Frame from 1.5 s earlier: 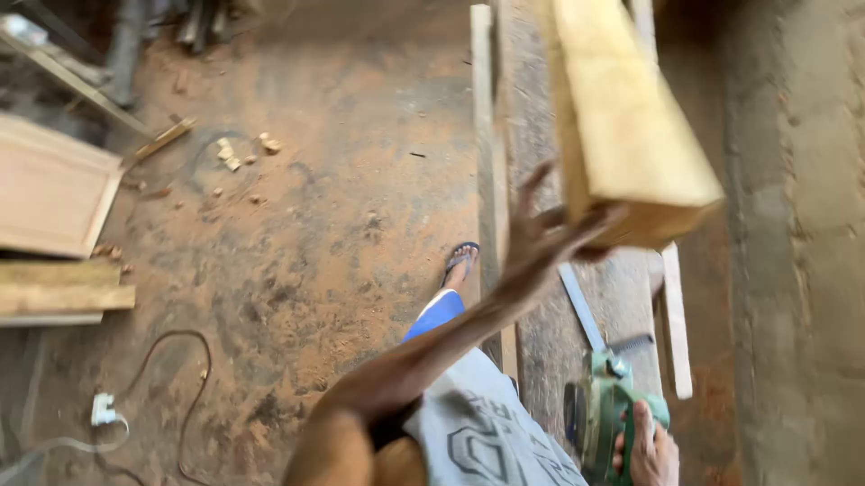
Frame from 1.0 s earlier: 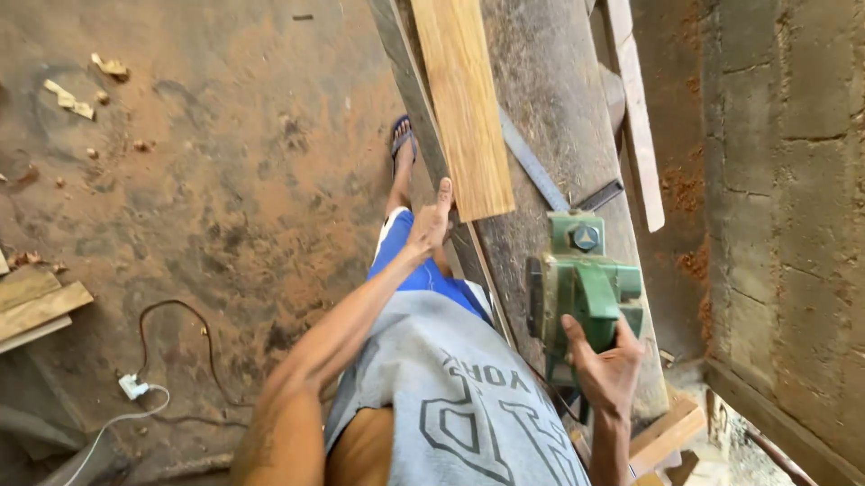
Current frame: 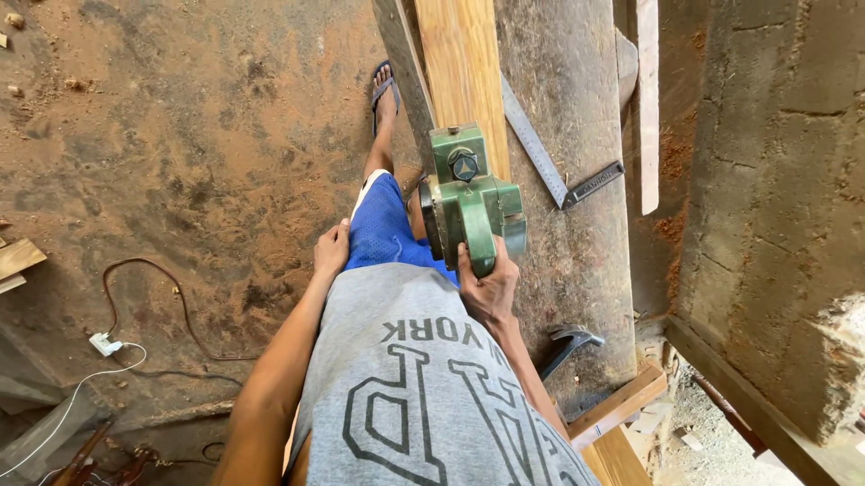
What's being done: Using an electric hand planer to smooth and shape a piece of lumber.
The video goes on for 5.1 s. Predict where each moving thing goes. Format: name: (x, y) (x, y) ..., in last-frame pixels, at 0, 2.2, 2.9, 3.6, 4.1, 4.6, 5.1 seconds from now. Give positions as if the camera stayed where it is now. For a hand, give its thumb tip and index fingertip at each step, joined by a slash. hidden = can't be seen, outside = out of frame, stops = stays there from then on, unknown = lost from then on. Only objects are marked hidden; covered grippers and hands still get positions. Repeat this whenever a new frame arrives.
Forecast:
thick piece of lumber: (459, 61) (482, 50) (508, 53) stops
green electric hand planer: (470, 203) (521, 252) (489, 227) (488, 191) outside (487, 155) (479, 227)
left hand: (346, 219)/(348, 227) outside/(407, 10) (354, 245)/(351, 244) (343, 254)/(341, 253) (340, 256)/(339, 254) (342, 242)/(342, 240) (337, 242)/(335, 239)
right hand: (462, 246)/(473, 240) (512, 295)/(532, 272) (482, 274)/(497, 260) (480, 246)/(496, 232) (467, 46)/(481, 38) (475, 206)/(486, 197) (468, 278)/(485, 262)

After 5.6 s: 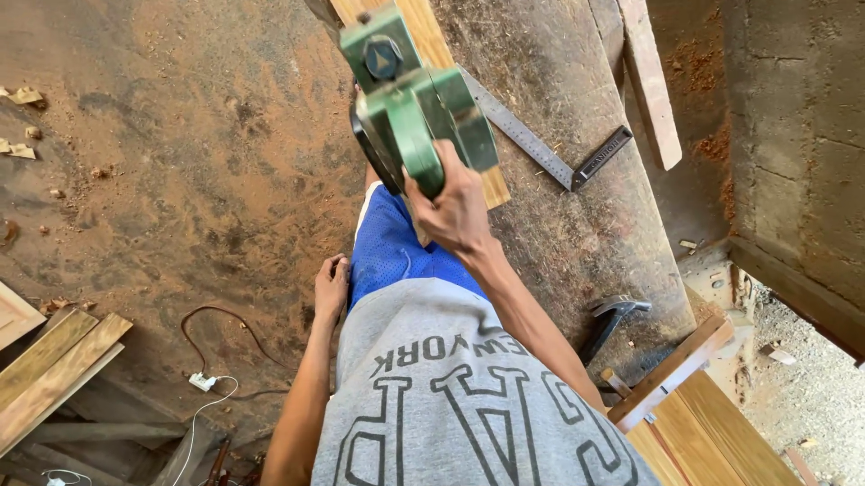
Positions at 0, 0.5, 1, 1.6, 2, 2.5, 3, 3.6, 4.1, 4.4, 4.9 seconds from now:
green electric hand planer: (412, 111) (469, 238) (410, 100) (521, 250) (509, 196) (483, 168) (509, 218) (456, 99) (487, 218) (470, 169) (419, 5)
left hand: (345, 261)/(346, 259) (351, 259)/(352, 256) (349, 261)/(348, 259) (370, 257)/(369, 255) (372, 259)/(372, 257) (373, 256)/(372, 254) (374, 254)/(374, 252) (370, 250)/(371, 248) (365, 248)/(365, 246) stops
right hand: (412, 185)/(426, 168) (468, 289)/(480, 273) (406, 158)/(421, 143) (517, 290)/(524, 285) (511, 239)/(517, 237) (488, 215)/(494, 207) (510, 260)/(517, 255) (459, 144)/(468, 138) (487, 263)/(498, 255) (470, 216)/(480, 209) (418, 55)/(432, 52)

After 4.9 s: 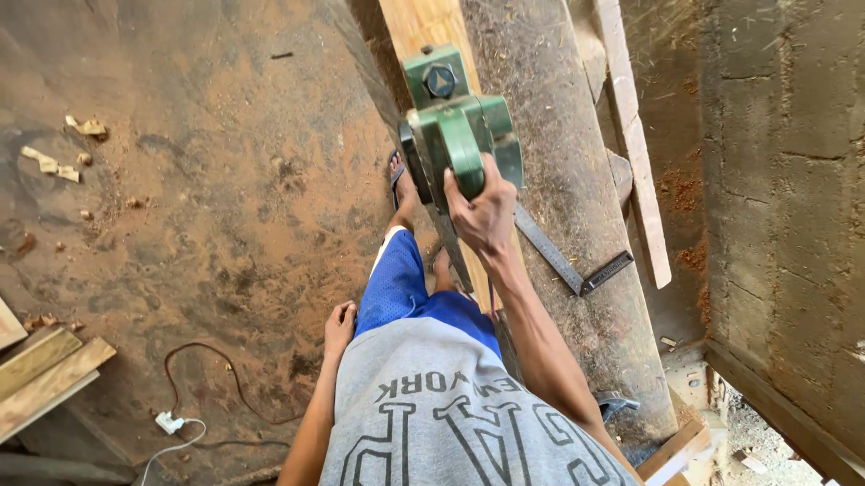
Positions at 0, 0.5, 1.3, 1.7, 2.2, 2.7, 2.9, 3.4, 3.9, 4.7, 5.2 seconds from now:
thick piece of lumber: (430, 30) (430, 30) (455, 123) (421, 119) (359, 119) (339, 121) (324, 134) (479, 84) (464, 131) (444, 174) (444, 174)
green electric hand planer: (457, 132) outside (634, 363) (616, 361) (616, 361) (605, 357) (603, 345) (596, 345) (600, 374) (489, 319) (463, 241)
left hand: (352, 305)/(353, 303) (342, 293)/(345, 290) (479, 231)/(470, 238) (402, 265)/(396, 211) (396, 401)/(274, 258) (391, 458)/(260, 272) (390, 480)/(267, 285) (580, 398)/(423, 209) (454, 306)/(443, 235) (386, 307)/(398, 311) (386, 319)/(399, 319)
right hand: (451, 169)/(463, 168) (443, 10)/(454, 11) (667, 350)/(648, 365) (641, 341)/(625, 359) (642, 345)/(626, 359) (630, 341)/(612, 349) (613, 341)/(614, 343) (606, 355)/(612, 351) (601, 383)/(605, 380) (485, 357)/(496, 351) (457, 274)/(471, 272)

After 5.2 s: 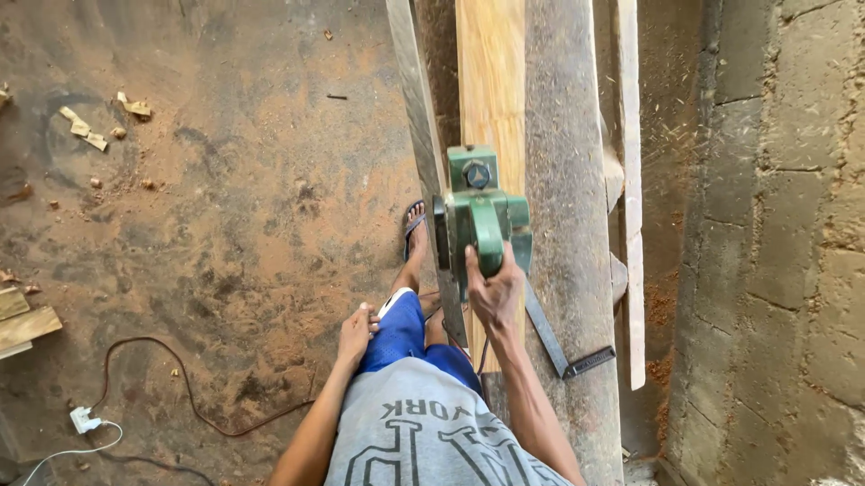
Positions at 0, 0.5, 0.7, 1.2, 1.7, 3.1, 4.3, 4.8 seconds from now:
green electric hand planer: (482, 219) (464, 63) (465, 99) (515, 336) (486, 300) (518, 72) (499, 243) (502, 174)
red and black power cord: (230, 435) (230, 435) (230, 435) (345, 335) (320, 370) (364, 139) (479, 254) (409, 243)
left hand: (365, 306)/(376, 311) (428, 344)/(421, 314) (461, 319)/(440, 282) (465, 316)/(470, 308) (456, 365)/(462, 354) (366, 95)/(359, 89) (502, 219)/(493, 189) (413, 170)/(406, 156)
right hand: (471, 248)/(482, 250) (462, 72)/(471, 65) (490, 88)/(493, 97) (509, 357)/(519, 347) (478, 343)/(488, 338) (503, 91)/(514, 86) (485, 289)/(495, 277) (488, 209)/(499, 206)

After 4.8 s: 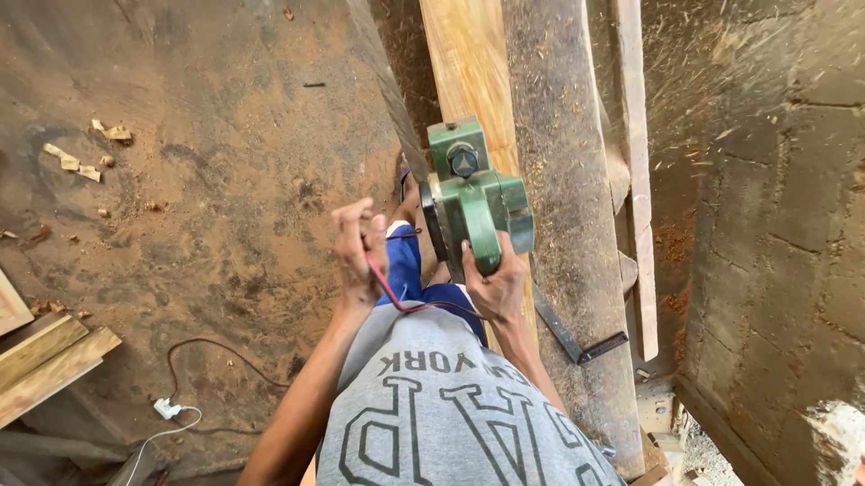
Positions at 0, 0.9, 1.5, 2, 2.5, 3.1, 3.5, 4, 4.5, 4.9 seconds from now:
green electric hand planer: (474, 203) (470, 95) (513, 335) (509, 303) (496, 239) (455, 94) outside (510, 240) (528, 324) (523, 281)
red and black power cord: (392, 294) (384, 238) (489, 350) (487, 326) (443, 275) (387, 272) (388, 215) (468, 262) (507, 339) (468, 317)
left hand: (382, 220)/(372, 203) (328, 198)/(336, 199) (512, 326)/(496, 299) (508, 297)/(498, 268) (459, 235)/(449, 206) (363, 234)/(352, 222) (343, 229)/(342, 219) (493, 235)/(467, 207) (529, 318)/(525, 291) (485, 281)/(474, 256)
right hand: (466, 243)/(477, 237) (477, 74)/(487, 68) (502, 373)/(512, 364) (502, 347)/(511, 339) (490, 282)/(500, 274) (446, 137)/(459, 126) outside (502, 281)/(511, 270) (521, 363)/(531, 355) (517, 320)/(526, 318)

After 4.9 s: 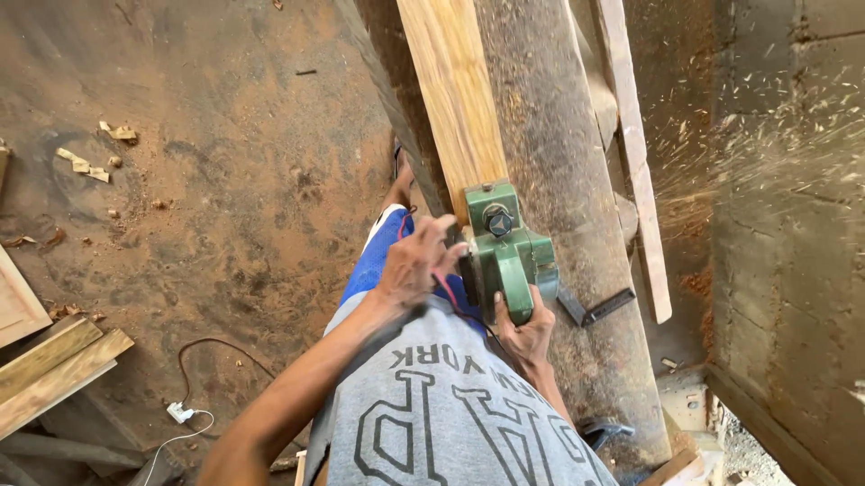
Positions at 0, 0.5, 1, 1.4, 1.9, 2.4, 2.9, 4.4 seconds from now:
thick piece of lumber: (457, 111) (457, 111) (457, 111) (457, 111) (457, 111) (457, 111) (457, 111) (371, 46)
green electric hand planer: (506, 254) (496, 120) outside outside outside (475, 148) outside (573, 353)
red and black power cord: (443, 286) (401, 253) (403, 215) (389, 157) (384, 124) (398, 217) (398, 207) (197, 370)
left hand: (461, 249)/(450, 223) (373, 208)/(368, 196) (369, 193)/(366, 183) (371, 171)/(365, 153) (368, 153)/(361, 139) (382, 199)/(378, 185) (381, 200)/(376, 189) (443, 229)/(438, 232)
right hand: (499, 294)/(509, 292) (488, 158)/(498, 161) (468, 12)/(480, 18) outside outside (466, 186)/(476, 185) (426, 28)/(440, 36) (586, 367)/(577, 364)

